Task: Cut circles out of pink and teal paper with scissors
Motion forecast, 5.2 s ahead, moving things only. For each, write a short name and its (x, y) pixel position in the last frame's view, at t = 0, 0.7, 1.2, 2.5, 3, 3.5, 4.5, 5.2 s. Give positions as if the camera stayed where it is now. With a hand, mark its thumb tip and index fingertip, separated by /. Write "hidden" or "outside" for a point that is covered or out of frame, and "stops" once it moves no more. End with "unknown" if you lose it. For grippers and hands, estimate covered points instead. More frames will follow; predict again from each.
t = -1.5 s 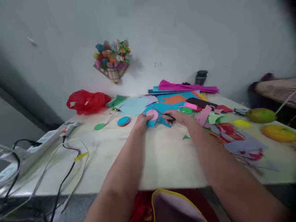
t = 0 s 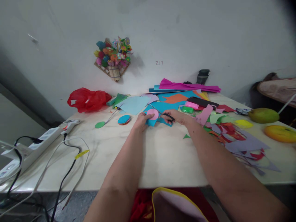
black-handled scissors: (165, 115) (165, 115) hidden (163, 110) (162, 111) (164, 105) (163, 107) (166, 113)
left hand: (156, 115)/(154, 114) (156, 115)/(154, 114) (155, 115)/(154, 114) (159, 120)/(158, 119) (159, 119)/(157, 119) (145, 106)/(153, 109) (157, 112)/(154, 111) (155, 112)/(153, 111)

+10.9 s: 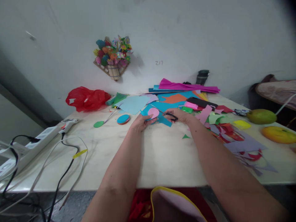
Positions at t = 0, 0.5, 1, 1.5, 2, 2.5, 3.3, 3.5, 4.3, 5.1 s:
black-handled scissors: (166, 113) (167, 114) (167, 114) (168, 110) (162, 109) (162, 105) (160, 106) (161, 107) (163, 113) (162, 114)
left hand: (154, 115)/(153, 112) (153, 116)/(153, 113) (153, 116)/(152, 113) (156, 117)/(155, 113) (159, 119)/(159, 112) (157, 113)/(155, 112) (154, 109)/(152, 111) stops

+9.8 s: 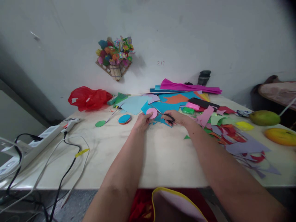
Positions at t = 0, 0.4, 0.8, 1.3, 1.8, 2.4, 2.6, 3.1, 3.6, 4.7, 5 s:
pink circle layered on teal paper: (152, 113) (152, 113) (151, 114) (152, 115) (152, 115) (152, 115) (152, 116) (153, 117) (156, 119) (152, 113) (151, 112)
left hand: (154, 112)/(150, 111) (154, 112)/(150, 111) (153, 113)/(151, 111) (154, 114)/(152, 113) (154, 114)/(152, 113) (155, 115)/(152, 114) (155, 115)/(152, 113) (156, 115)/(154, 114) (160, 118)/(158, 117) (154, 111)/(152, 111) (153, 110)/(151, 110)
right hand: (162, 117)/(166, 119) (161, 116)/(166, 119) (164, 116)/(167, 118) (164, 118)/(169, 120) (163, 118)/(168, 120) (165, 118)/(167, 120) (165, 119)/(165, 120) (164, 117)/(166, 116) (157, 116)/(160, 110) (160, 113)/(164, 114) (164, 116)/(169, 119)

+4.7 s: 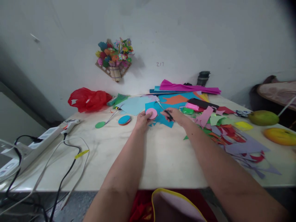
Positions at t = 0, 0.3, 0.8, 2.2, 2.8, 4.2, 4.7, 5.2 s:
right hand: (160, 114)/(164, 115) (164, 116)/(169, 120) (159, 118)/(165, 120) stops

